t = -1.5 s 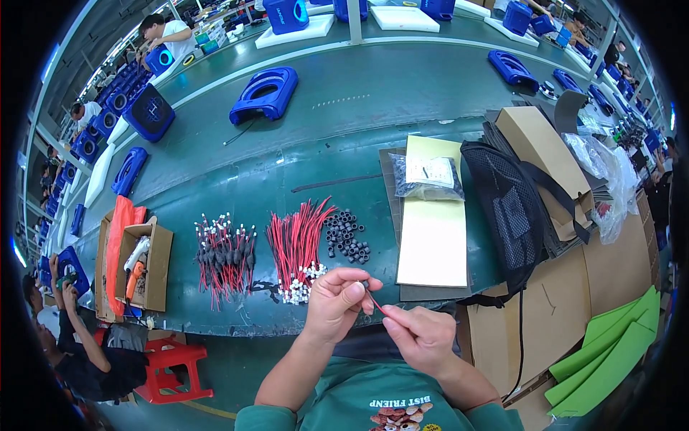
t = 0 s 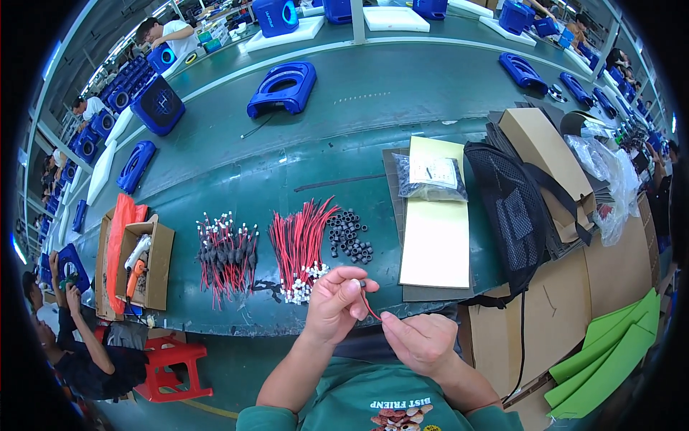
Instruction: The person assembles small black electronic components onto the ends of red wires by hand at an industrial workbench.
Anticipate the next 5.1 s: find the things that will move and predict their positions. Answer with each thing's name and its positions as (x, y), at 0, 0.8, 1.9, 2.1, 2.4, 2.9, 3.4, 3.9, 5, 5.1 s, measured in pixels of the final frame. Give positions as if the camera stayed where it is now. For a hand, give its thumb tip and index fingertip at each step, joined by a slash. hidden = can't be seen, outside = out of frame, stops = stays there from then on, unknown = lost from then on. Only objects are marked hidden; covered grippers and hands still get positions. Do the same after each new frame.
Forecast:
red and black wire with white connector: (369, 307) (392, 324) (415, 310) (416, 312) (413, 307) (411, 295) (404, 293) (407, 303) (406, 322) (406, 320)
small black ferrite ring: (362, 284) (383, 304) (402, 315) (405, 315) (401, 306) (406, 302) (407, 298) (405, 306) (407, 314) (405, 316)
left hand: (352, 283)/(361, 271) (372, 290)/(380, 284) (396, 312)/(397, 311) (396, 309)/(401, 308) (390, 300)/(394, 301) (394, 298)/(396, 295) (392, 299)/(398, 290) (392, 304)/(401, 295) (398, 315)/(406, 312) (396, 315)/(404, 312)
right hand: (393, 324)/(389, 316) (392, 321)/(393, 307) (441, 288)/(433, 288) (446, 296)/(440, 294) (425, 322)/(424, 314) (410, 312)/(415, 311) (407, 310)/(412, 303) (405, 315)/(413, 293) (415, 295)/(414, 280) (413, 299)/(412, 281)

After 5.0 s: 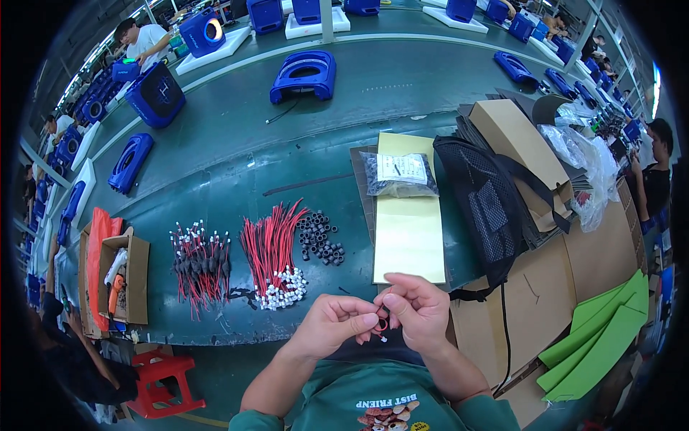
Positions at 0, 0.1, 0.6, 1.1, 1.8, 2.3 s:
red and black wire with white connector: (382, 322) (382, 320) (384, 313) (392, 338) (383, 323) hidden
left hand: (373, 315)/(382, 312) (372, 315)/(379, 312) (374, 321)/(382, 319) (390, 335)/(399, 333) (385, 336)/(384, 338) (377, 304)/(388, 295)
right hand: (389, 295)/(387, 279) (387, 299)/(384, 281) (395, 290)/(394, 297) (391, 296)/(386, 302) (396, 299)/(392, 303) (380, 297)/(377, 291)

